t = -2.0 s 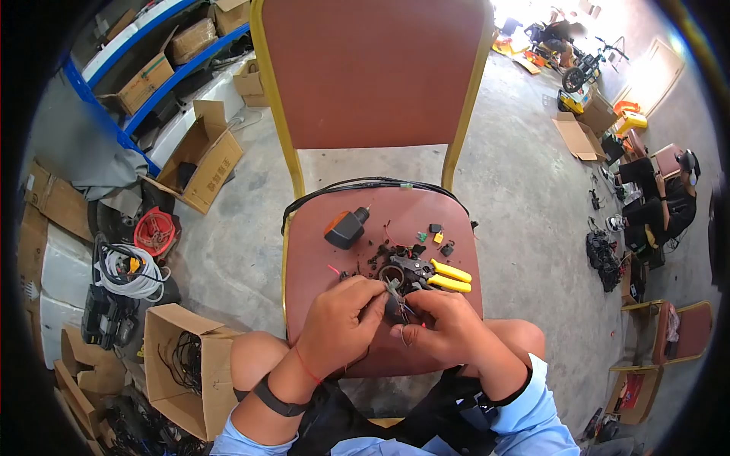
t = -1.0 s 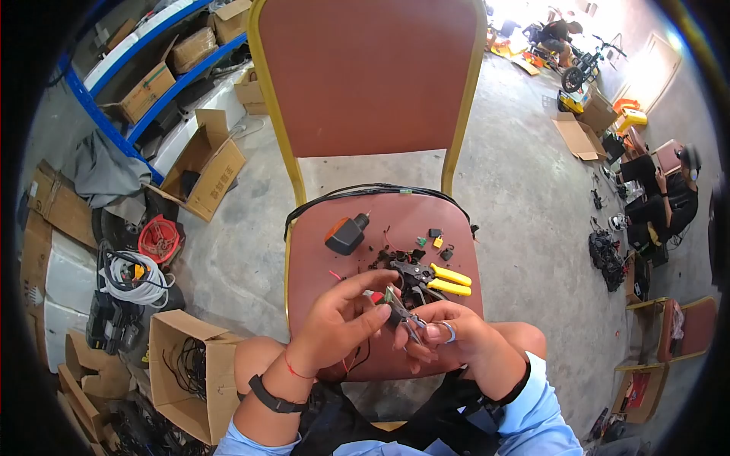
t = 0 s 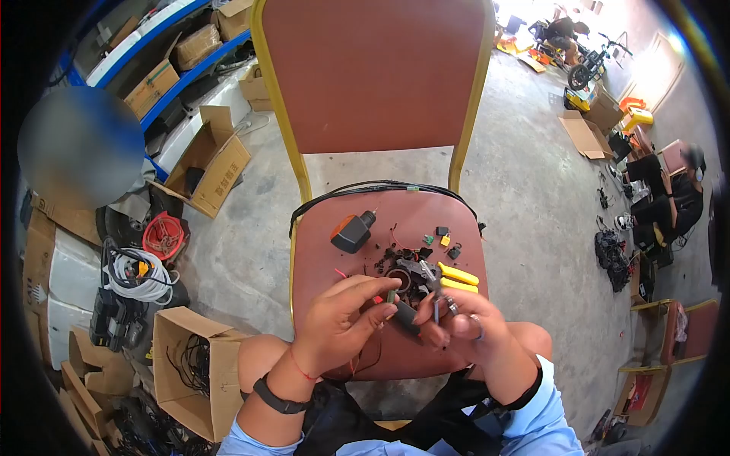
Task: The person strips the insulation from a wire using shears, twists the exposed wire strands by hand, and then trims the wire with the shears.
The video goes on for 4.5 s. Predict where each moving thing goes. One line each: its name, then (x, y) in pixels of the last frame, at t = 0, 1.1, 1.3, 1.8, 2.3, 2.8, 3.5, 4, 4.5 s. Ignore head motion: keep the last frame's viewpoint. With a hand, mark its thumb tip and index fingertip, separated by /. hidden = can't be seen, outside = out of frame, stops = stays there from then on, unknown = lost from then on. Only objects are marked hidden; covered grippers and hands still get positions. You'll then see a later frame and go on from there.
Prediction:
small metal shears: (445, 302) (408, 320) (407, 319) (407, 318) (407, 310) (417, 315) (407, 328) (404, 335) (402, 337)
small green wire connector: (390, 296) (396, 303) (397, 302) (395, 295) (393, 283) (385, 287) (366, 290) (370, 295) (371, 297)
left hand: (391, 311)/(396, 281) (389, 311)/(392, 295) (390, 312)/(392, 296) (389, 305)/(389, 287) (390, 299)/(389, 273) (385, 303)/(387, 274) (368, 298)/(364, 276) (362, 294)/(371, 284) (361, 293)/(372, 289)
right hand: (457, 325)/(413, 314) (404, 341)/(405, 297) (403, 341)/(405, 296) (401, 342)/(404, 312) (405, 323)/(387, 321) (430, 332)/(395, 336) (413, 354)/(385, 351) (413, 364)/(383, 357) (407, 367)/(382, 355)

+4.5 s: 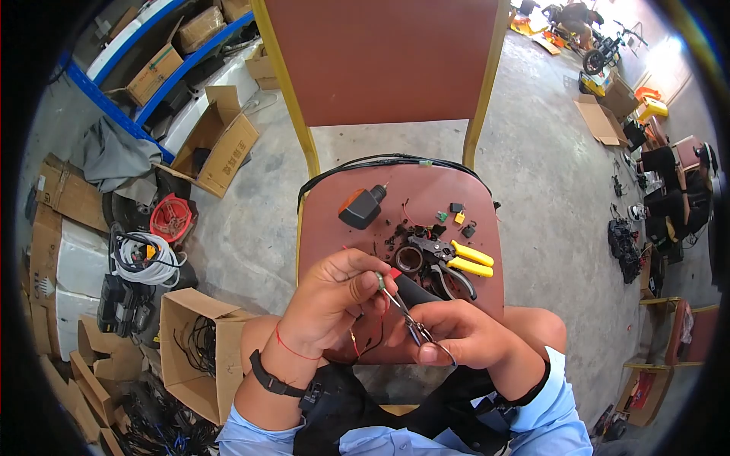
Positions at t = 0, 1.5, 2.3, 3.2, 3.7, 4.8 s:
small green wire connector: (380, 277) (384, 277) (353, 277) (377, 271) (383, 279) (394, 280)
left hand: (368, 272)/(381, 269) (371, 272)/(381, 265) (355, 281)/(355, 265) (379, 276)/(389, 268) (379, 281)/(392, 280) (391, 280)/(403, 283)
right hand: (416, 356)/(390, 341) (429, 341)/(400, 337) (417, 350)/(396, 340) (415, 337)/(395, 333) (416, 341)/(391, 333) (419, 343)/(400, 339)

